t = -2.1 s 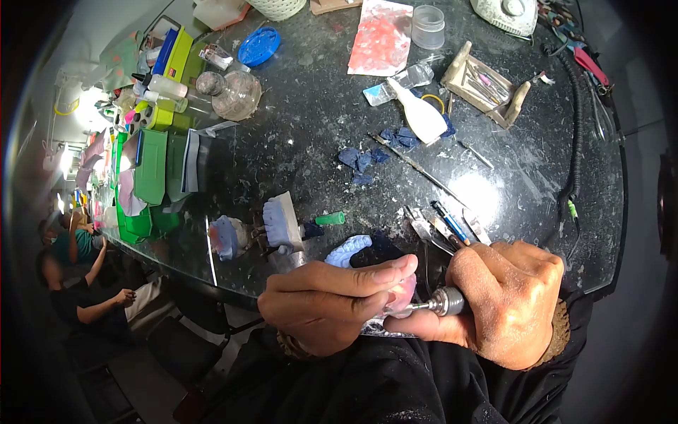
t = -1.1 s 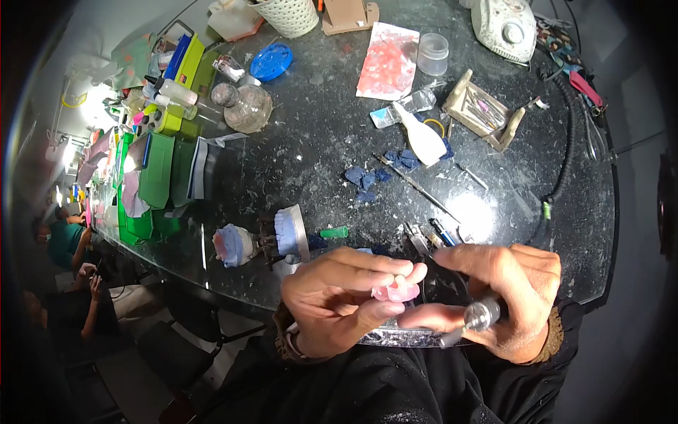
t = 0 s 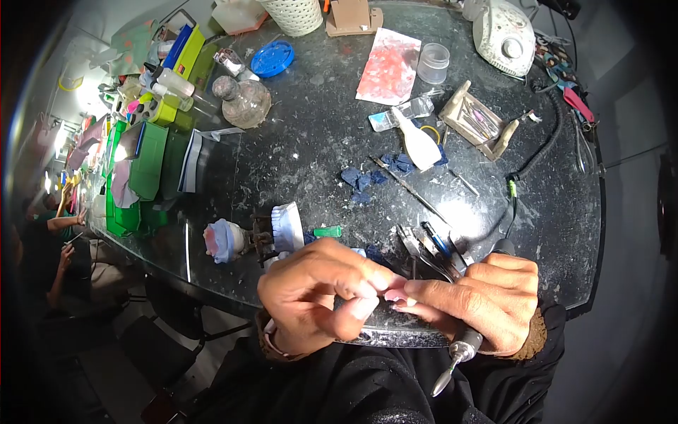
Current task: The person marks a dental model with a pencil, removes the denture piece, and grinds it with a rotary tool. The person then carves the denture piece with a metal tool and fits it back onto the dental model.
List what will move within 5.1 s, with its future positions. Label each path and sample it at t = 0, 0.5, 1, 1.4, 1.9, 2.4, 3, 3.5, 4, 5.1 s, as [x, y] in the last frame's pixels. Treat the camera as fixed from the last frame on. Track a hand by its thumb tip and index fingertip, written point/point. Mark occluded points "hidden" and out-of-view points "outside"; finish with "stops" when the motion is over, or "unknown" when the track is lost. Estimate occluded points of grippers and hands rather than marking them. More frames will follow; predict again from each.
pink denture piece: [398, 296] [394, 284] [401, 318] [399, 331] [403, 298] [403, 290] [418, 314] [416, 310] [416, 310] [396, 275]
grey rotary handpiece: [480, 313] [478, 301] [490, 304] [483, 294] [494, 308] [493, 306] [468, 288] [460, 287] [454, 289] [458, 274]
left hand: [369, 293]/[357, 288] [382, 290]/[381, 281] [386, 302]/[405, 296] [378, 327]/[376, 319] [401, 310]/[373, 314] [393, 315]/[400, 273] [405, 329]/[382, 327] [404, 324]/[378, 320] [406, 324]/[381, 320] [390, 291]/[394, 255]
right hand: [437, 314]/[419, 279] [423, 290]/[409, 276] [425, 321]/[426, 315] [417, 324]/[411, 297] [417, 311]/[427, 279] [432, 316]/[423, 267] [405, 338]/[457, 278] [397, 336]/[448, 278] [404, 330]/[443, 281] [403, 296]/[461, 268]

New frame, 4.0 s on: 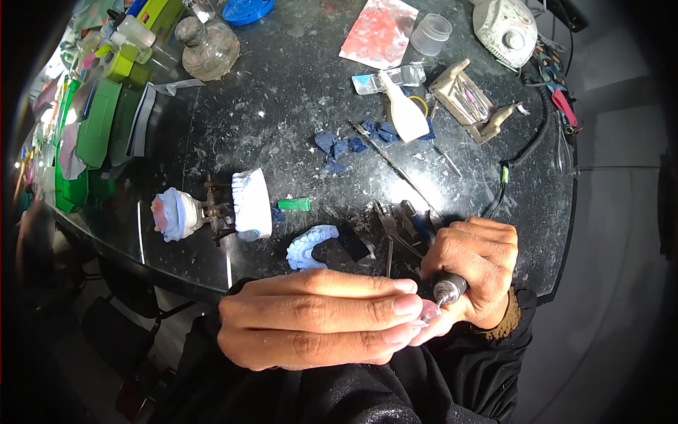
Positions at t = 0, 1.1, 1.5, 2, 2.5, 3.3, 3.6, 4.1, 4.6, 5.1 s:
pink denture piece: [427, 313] [395, 269] [398, 268] [411, 278] [420, 301] [409, 300] [410, 300] [408, 305] [407, 304] [403, 283]
grey rotary handpiece: [456, 283] [456, 265] [455, 268] [499, 283] [505, 292] [475, 277] [462, 274] [459, 274] [457, 279] [502, 284]
left hand: [409, 327]/[391, 330] [386, 286]/[395, 245] [387, 286]/[396, 246] [392, 300]/[396, 274] [390, 317]/[415, 290] [396, 323]/[417, 271] [394, 321]/[416, 272] [393, 322]/[415, 275] [391, 323]/[410, 279] [389, 308]/[411, 263]
right hand: [405, 331]/[438, 271] [396, 289]/[459, 258] [397, 288]/[461, 263] [426, 289]/[434, 267] [441, 311]/[434, 280] [412, 327]/[458, 266] [404, 322]/[453, 264] [402, 327]/[458, 267] [405, 328]/[462, 266] [421, 312]/[451, 268]

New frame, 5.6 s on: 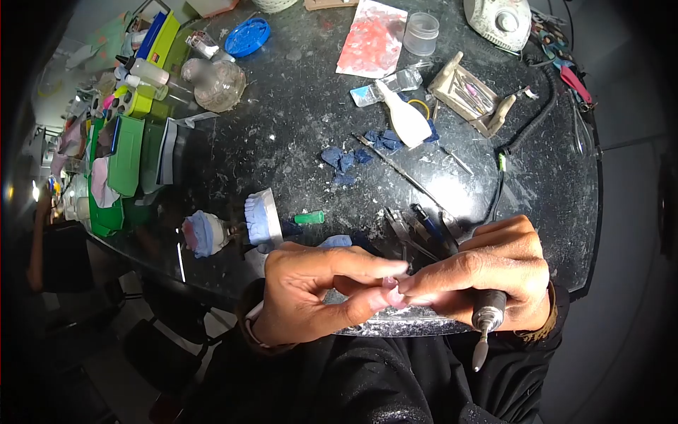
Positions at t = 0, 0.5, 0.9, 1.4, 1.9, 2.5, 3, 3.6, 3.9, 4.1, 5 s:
pink denture piece: [392, 290] [388, 292] [391, 288] [373, 297] [385, 317] [387, 317] [386, 317] [390, 292] [398, 287] [400, 289] [396, 284]
grey rotary handpiece: [490, 300] [452, 290] [446, 289] [466, 296] [456, 287] [455, 291] [463, 293] [482, 302] [488, 298] [487, 294] [480, 301]
left hand: [382, 293]/[392, 260] [385, 300]/[364, 279] [385, 304]/[369, 282] [370, 302]/[373, 276] [390, 314]/[408, 285] [387, 311]/[406, 286] [386, 306]/[407, 284] [376, 288]/[387, 247] [381, 288]/[388, 259] [386, 289]/[393, 266] [386, 286]/[385, 259]
right hand: [427, 308]/[416, 280] [392, 311]/[452, 276] [386, 307]/[449, 281] [395, 323]/[471, 281] [398, 343]/[457, 278] [396, 341]/[457, 278] [402, 333]/[458, 278] [402, 317]/[419, 284] [412, 307]/[413, 278] [415, 300]/[417, 281] [407, 304]/[402, 266]

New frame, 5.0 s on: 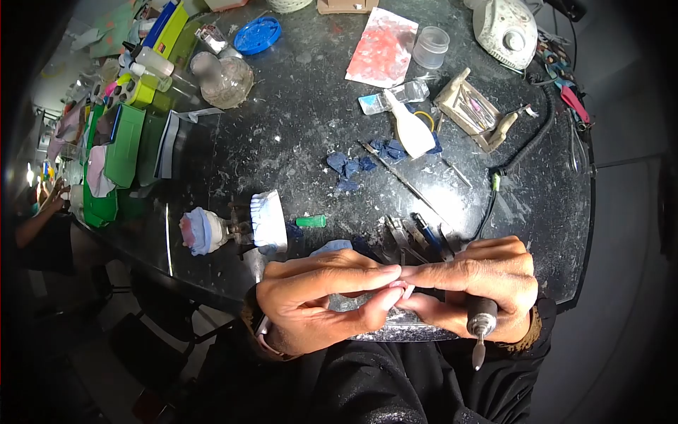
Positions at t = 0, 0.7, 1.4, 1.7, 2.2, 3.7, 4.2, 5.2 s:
pink denture piece: [404, 288] [410, 288] [403, 286] [411, 287] [405, 295] [399, 312] [400, 312] [392, 312]
grey rotary handpiece: [482, 305] [481, 306] [471, 309] [482, 299] [490, 309] [507, 289] [499, 312] [452, 300]
left hand: [392, 291]/[394, 265] [381, 286]/[386, 272] [381, 282]/[377, 273] [385, 286]/[384, 269] [393, 297]/[375, 281] [406, 306]/[375, 312] [409, 325]/[384, 299] [390, 325]/[378, 315]
right hand: [412, 308]/[411, 271] [417, 299]/[412, 273] [413, 300]/[412, 274] [417, 298]/[417, 276] [430, 321]/[421, 274] [434, 305]/[443, 295] [438, 325]/[430, 297] [396, 344]/[445, 298]

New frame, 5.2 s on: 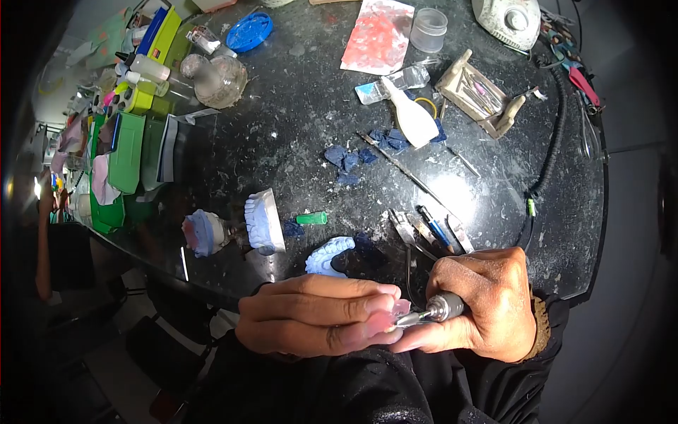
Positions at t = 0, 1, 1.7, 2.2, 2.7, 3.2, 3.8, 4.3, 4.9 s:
pink denture piece: [388, 319] [391, 315] [383, 303] [391, 312] [390, 304] [390, 304] [390, 295] [388, 283] [349, 271]
grey rotary handpiece: [457, 303] [462, 299] [491, 300] [458, 294] [454, 293] [459, 287] [480, 287] [503, 321] [592, 107]
left hand: [387, 331]/[371, 325] [396, 326]/[382, 316] [367, 332]/[376, 267] [386, 325]/[411, 283] [384, 319]/[407, 273] [379, 318]/[405, 272] [373, 312]/[401, 271] [380, 303]/[384, 275] [349, 285]/[346, 264]
right hand: [395, 351]/[449, 301] [402, 348]/[461, 297] [410, 358]/[492, 294] [397, 336]/[473, 290] [394, 340]/[472, 291] [397, 334]/[475, 286] [407, 340]/[469, 281] [426, 303]/[438, 275] [583, 126]/[592, 94]

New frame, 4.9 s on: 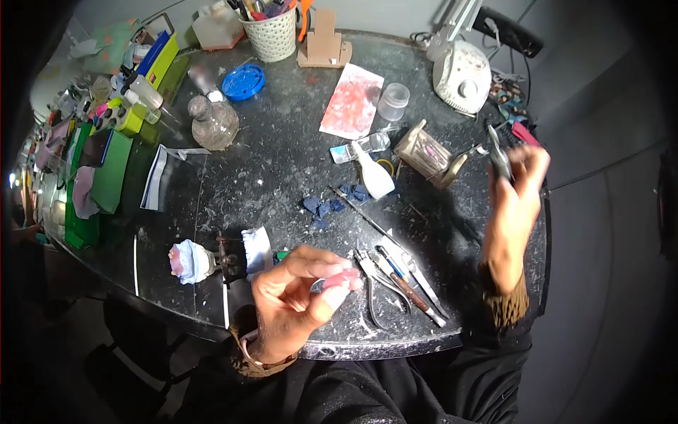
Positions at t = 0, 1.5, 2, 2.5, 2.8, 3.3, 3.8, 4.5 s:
pink denture piece: [338, 281] [342, 307] [349, 309] [353, 310] [361, 321] [362, 316] [366, 319] [371, 318]
grey rotary handpiece: [502, 165] [441, 172] stops
flat metal carving knife: [426, 286] [456, 303] [412, 341] [406, 355] [424, 357] [420, 358] [426, 345] [450, 307]
left hand: [337, 293]/[337, 275] [351, 320]/[336, 310] [354, 326]/[342, 312] [354, 324]/[342, 312] [354, 329]/[346, 316] [357, 325]/[352, 316] [358, 327]/[355, 313] [358, 325]/[361, 311]
right hand: [503, 176]/[513, 152] [476, 312]/[492, 294] [383, 369]/[402, 348] [369, 357]/[386, 352] [387, 333]/[397, 338] [378, 364]/[401, 354] [394, 356]/[409, 344] [415, 328]/[428, 306]

